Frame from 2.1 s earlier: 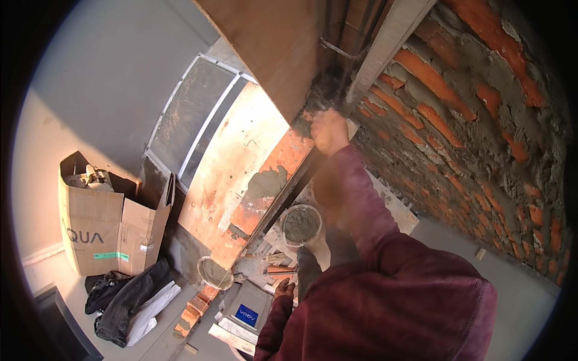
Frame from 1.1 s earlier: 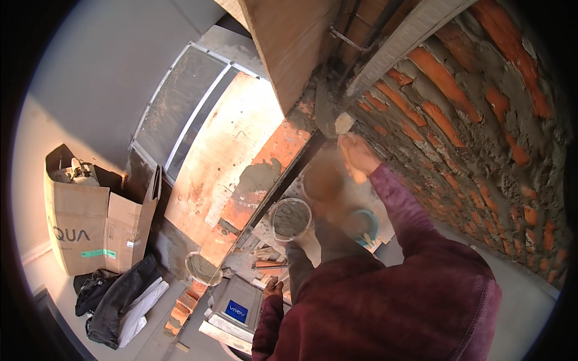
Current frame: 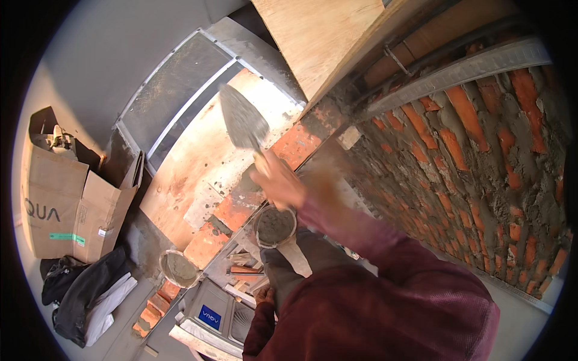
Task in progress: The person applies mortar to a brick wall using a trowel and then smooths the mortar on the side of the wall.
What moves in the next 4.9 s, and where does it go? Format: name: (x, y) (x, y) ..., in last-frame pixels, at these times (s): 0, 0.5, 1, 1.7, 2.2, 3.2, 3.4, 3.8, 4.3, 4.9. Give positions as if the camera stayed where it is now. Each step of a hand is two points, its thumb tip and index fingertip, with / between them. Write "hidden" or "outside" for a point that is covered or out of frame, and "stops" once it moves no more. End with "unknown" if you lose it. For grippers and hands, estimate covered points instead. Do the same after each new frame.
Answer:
steel trowel with wooden handle: (247, 129) (289, 75) (300, 82) (316, 81) (320, 81) (273, 97) (274, 169) (328, 135) (332, 128) (351, 134)
left hand: (271, 289)/(268, 286) (288, 276)/(278, 269) (283, 274)/(275, 268) (283, 271)/(275, 268) (282, 271)/(274, 267) (279, 274)/(272, 269) (273, 277)/(265, 271) (244, 279)/(236, 274) (249, 279)/(243, 273) (252, 285)/(245, 279)
right hand: (256, 175)/(261, 163) (305, 71)/(303, 68) (311, 74)/(315, 71) (324, 74)/(324, 70) (323, 70)/(330, 67) (288, 90)/(290, 84) (321, 183)/(312, 180) (342, 147)/(336, 153) (341, 142)/(338, 147) (372, 151)/(361, 153)

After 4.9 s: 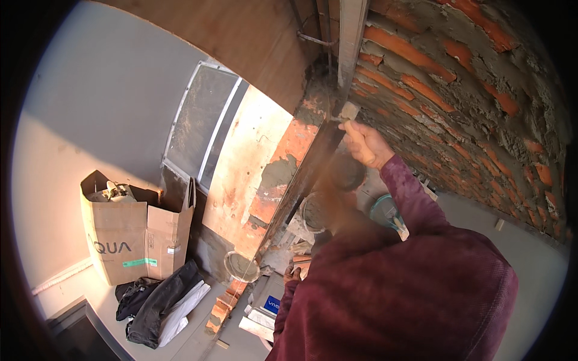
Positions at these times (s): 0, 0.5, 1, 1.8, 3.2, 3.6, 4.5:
steel trowel with wooden handle: (325, 115) (319, 115) (333, 110) (344, 175) (348, 189) (321, 168) (351, 172)
left hand: (299, 269)/(294, 265) (304, 263)/(298, 257) (319, 271)/(313, 267) (326, 277)/(320, 267) (316, 271)/(309, 259) (306, 264)/(296, 257) (327, 276)/(320, 266)
right hand: (351, 123)/(343, 128) (336, 123)/(334, 129) (357, 141)/(359, 143) (353, 178)/(353, 176) (359, 226)/(358, 217) (355, 209)/(349, 200) (360, 178)/(363, 174)

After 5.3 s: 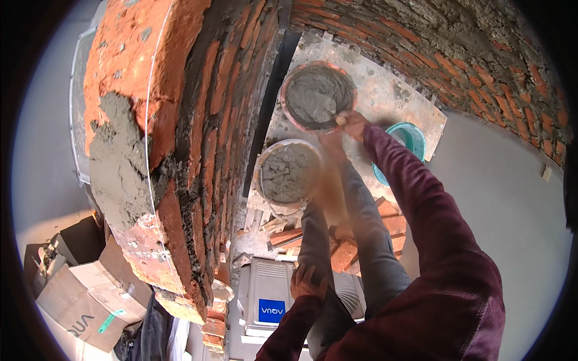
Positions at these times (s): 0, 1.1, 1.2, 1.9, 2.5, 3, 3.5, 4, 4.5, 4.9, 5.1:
steel trowel with wooden handle: (322, 106) hidden hidden hidden hidden hidden (377, 97) (323, 100) (332, 100) (320, 113) (325, 114)
left hand: (325, 281)/(313, 268) (313, 286)/(293, 278) (314, 287)/(295, 280) (311, 298)/(299, 288) (307, 293)/(295, 282) (311, 284)/(300, 277) (343, 267)/(330, 253) (325, 280)/(314, 266) (317, 282)/(307, 267) (313, 283)/(304, 268) (312, 284)/(302, 269)

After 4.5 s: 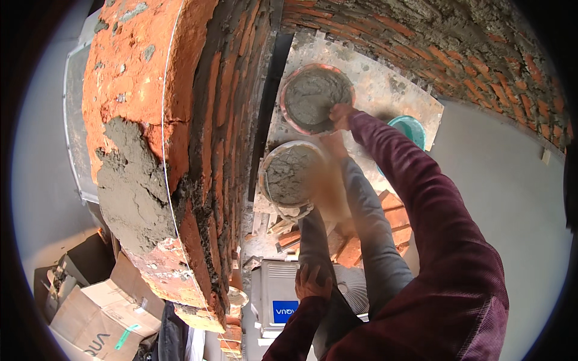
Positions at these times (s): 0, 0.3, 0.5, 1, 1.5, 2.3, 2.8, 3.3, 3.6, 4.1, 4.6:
steel trowel with wooden handle: (329, 99) (319, 114) (324, 114) (371, 179) hidden (328, 94) (331, 89) (350, 135) (413, 233) outside hidden
red mortar bucket: (316, 99) (316, 99) (316, 99) (316, 99) (316, 99) (316, 99) (312, 100) (358, 115) (436, 229) outside outside
left hand: (330, 280)/(318, 267) (326, 281)/(316, 268) (325, 283)/(314, 269) (324, 270)/(307, 257) (322, 270)/(312, 262) (314, 149)/(313, 145) (278, 104)/(278, 111) (338, 127)/(341, 141) (354, 272)/(356, 285) outside outside
right hand: (340, 127)/(336, 121) (343, 135)/(347, 131) (348, 143)/(342, 134) (410, 237)/(402, 217) unknown

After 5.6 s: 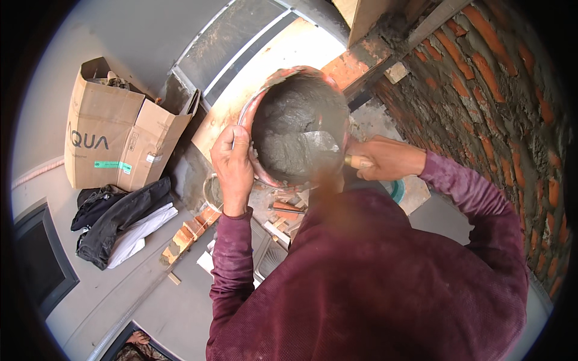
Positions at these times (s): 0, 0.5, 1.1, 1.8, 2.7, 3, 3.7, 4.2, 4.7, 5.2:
steel trowel with wooden handle: (323, 147) (350, 122) (369, 99) (327, 116) (353, 114) (405, 55) (294, 130) (314, 124) (314, 137) (367, 106)
red mortar bucket: (296, 127) (302, 113) (290, 120) (294, 118) (287, 107) (267, 119) (275, 122) (284, 128) (301, 113) (299, 104)
left hand: (242, 126)/(248, 144) (254, 127)/(260, 141) (236, 130)/(242, 147) (245, 93)/(250, 111) (236, 117)/(239, 131) (214, 135)/(221, 153) (225, 109)/(228, 124) (234, 104)/(239, 121) (256, 98)/(261, 113) (246, 109)/(253, 124)
right hand: (366, 174)/(359, 162) (401, 165)/(392, 146) (413, 131)/(408, 120) (365, 140)/(364, 131) (399, 150)/(388, 138) (434, 73)/(428, 77) (336, 154)/(335, 144) (364, 147)/(362, 130) (362, 164)/(355, 151) (413, 150)/(401, 134)

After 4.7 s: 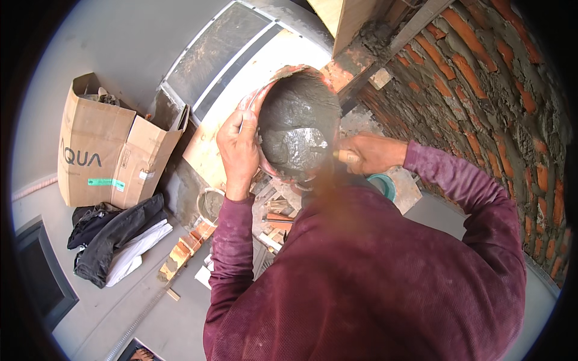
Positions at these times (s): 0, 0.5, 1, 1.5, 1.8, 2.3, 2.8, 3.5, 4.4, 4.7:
steel trowel with wooden handle: (306, 147) (355, 114) (357, 92) (362, 83) (366, 83) (369, 73) (372, 79) (405, 184) (377, 184) (379, 184)
red mortar bucket: (294, 125) (289, 121) (255, 140) (255, 167) (246, 173) (256, 163) (298, 148) (357, 161) (343, 158) (343, 158)
left hand: (251, 112)/(256, 126) (241, 123)/(248, 138) (204, 148)/(210, 166) (206, 176)/(211, 192) (196, 190)/(206, 196) (208, 177)/(217, 189) (256, 161)/(264, 168) (358, 158)/(356, 163) (335, 193)/(335, 192) (311, 254)/(314, 253)
right hand: (354, 170)/(346, 158) (402, 152)/(389, 139) (390, 122)/(389, 113) (384, 98)/(386, 104) (386, 104)/(387, 107) (388, 87)/(391, 96) (390, 89)/(393, 101) (400, 215)/(404, 212) (389, 206)/(390, 200) (392, 194)/(392, 187)

